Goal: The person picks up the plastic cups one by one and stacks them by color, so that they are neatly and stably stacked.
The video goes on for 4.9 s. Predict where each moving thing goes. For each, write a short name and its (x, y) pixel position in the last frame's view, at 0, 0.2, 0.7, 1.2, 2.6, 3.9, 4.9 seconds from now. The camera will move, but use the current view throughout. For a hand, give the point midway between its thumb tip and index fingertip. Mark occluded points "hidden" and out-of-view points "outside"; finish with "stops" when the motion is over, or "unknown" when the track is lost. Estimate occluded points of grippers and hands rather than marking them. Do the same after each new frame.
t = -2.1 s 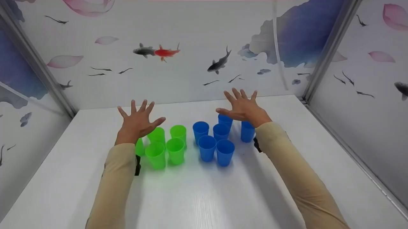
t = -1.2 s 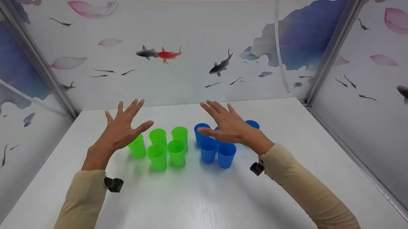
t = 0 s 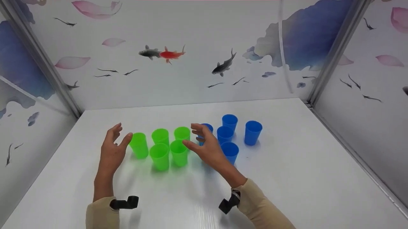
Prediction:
green plastic cup: (179, 153) (179, 153) (179, 153) (179, 153) (178, 149) (161, 123) (141, 121)
left hand: (131, 129) (129, 131) (135, 137) (140, 138) stops
right hand: (191, 134) (189, 136) (184, 144) (183, 146) (181, 145) (164, 118) (144, 116)

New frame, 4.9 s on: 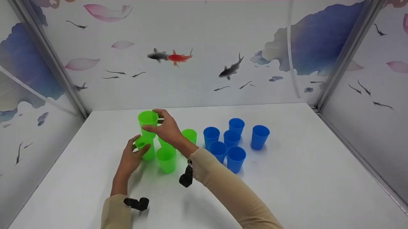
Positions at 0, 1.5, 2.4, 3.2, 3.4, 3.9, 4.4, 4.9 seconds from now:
green plastic cup: (149, 123) (143, 142) stops
right hand: (152, 119) (147, 129) (170, 132) (172, 142) (171, 145) (170, 150) stops

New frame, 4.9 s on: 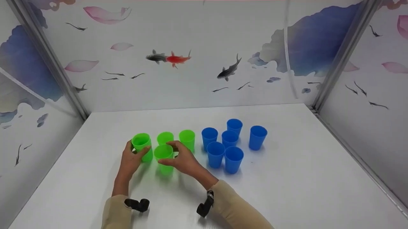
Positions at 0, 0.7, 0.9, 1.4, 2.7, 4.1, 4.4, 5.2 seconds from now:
green plastic cup: (164, 158) (158, 141) (152, 136) (140, 128) (141, 139) stops
right hand: (166, 151) (159, 135) (153, 131) (142, 122) (145, 131) (182, 130) (186, 131) (189, 134)

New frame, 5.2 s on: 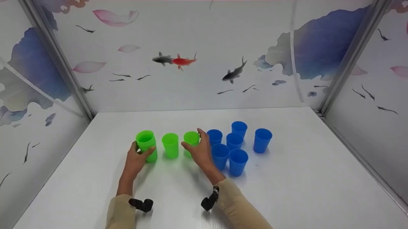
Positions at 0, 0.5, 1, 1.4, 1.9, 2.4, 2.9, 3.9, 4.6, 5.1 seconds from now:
green plastic cup: (191, 143) (191, 143) (192, 143) (191, 143) (188, 137) (184, 127) (166, 119) (140, 127) (141, 127) (144, 131)
right hand: (194, 136) (194, 136) (195, 138) (195, 137) (192, 133) (187, 121) (169, 113) (142, 120) (143, 120) (147, 126)

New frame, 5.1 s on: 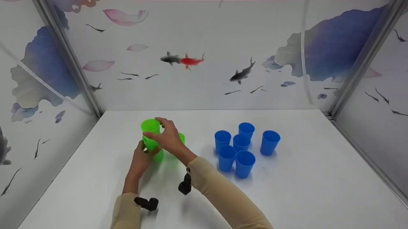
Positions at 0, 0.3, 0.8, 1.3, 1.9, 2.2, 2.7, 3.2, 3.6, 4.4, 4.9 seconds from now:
green plastic cup: (181, 139) (181, 139) (181, 139) (181, 139) (181, 139) (177, 146) (174, 138) (172, 128) (167, 123) (155, 114) (147, 120)
right hand: (154, 126) (155, 126) (166, 127) (178, 131) (179, 138) (179, 139) (176, 132) (173, 123) (168, 117) (157, 108) (148, 114)

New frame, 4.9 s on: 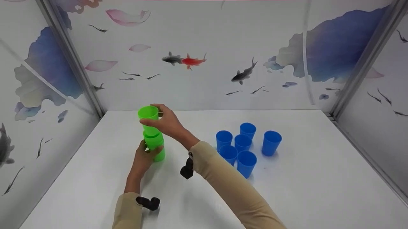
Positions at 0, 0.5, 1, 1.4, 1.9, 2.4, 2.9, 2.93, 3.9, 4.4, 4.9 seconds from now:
green plastic cup: (149, 120) (151, 129) (152, 132) stops
left hand: (160, 141) (159, 141) (160, 142) (160, 142) (160, 143) (160, 143) (159, 143) (159, 143) (160, 143) (152, 138) (145, 127)
right hand: (150, 114) (152, 124) (158, 129) (167, 128) (186, 130) (222, 125) (252, 118) (254, 117) (270, 129) (270, 135) (273, 134)

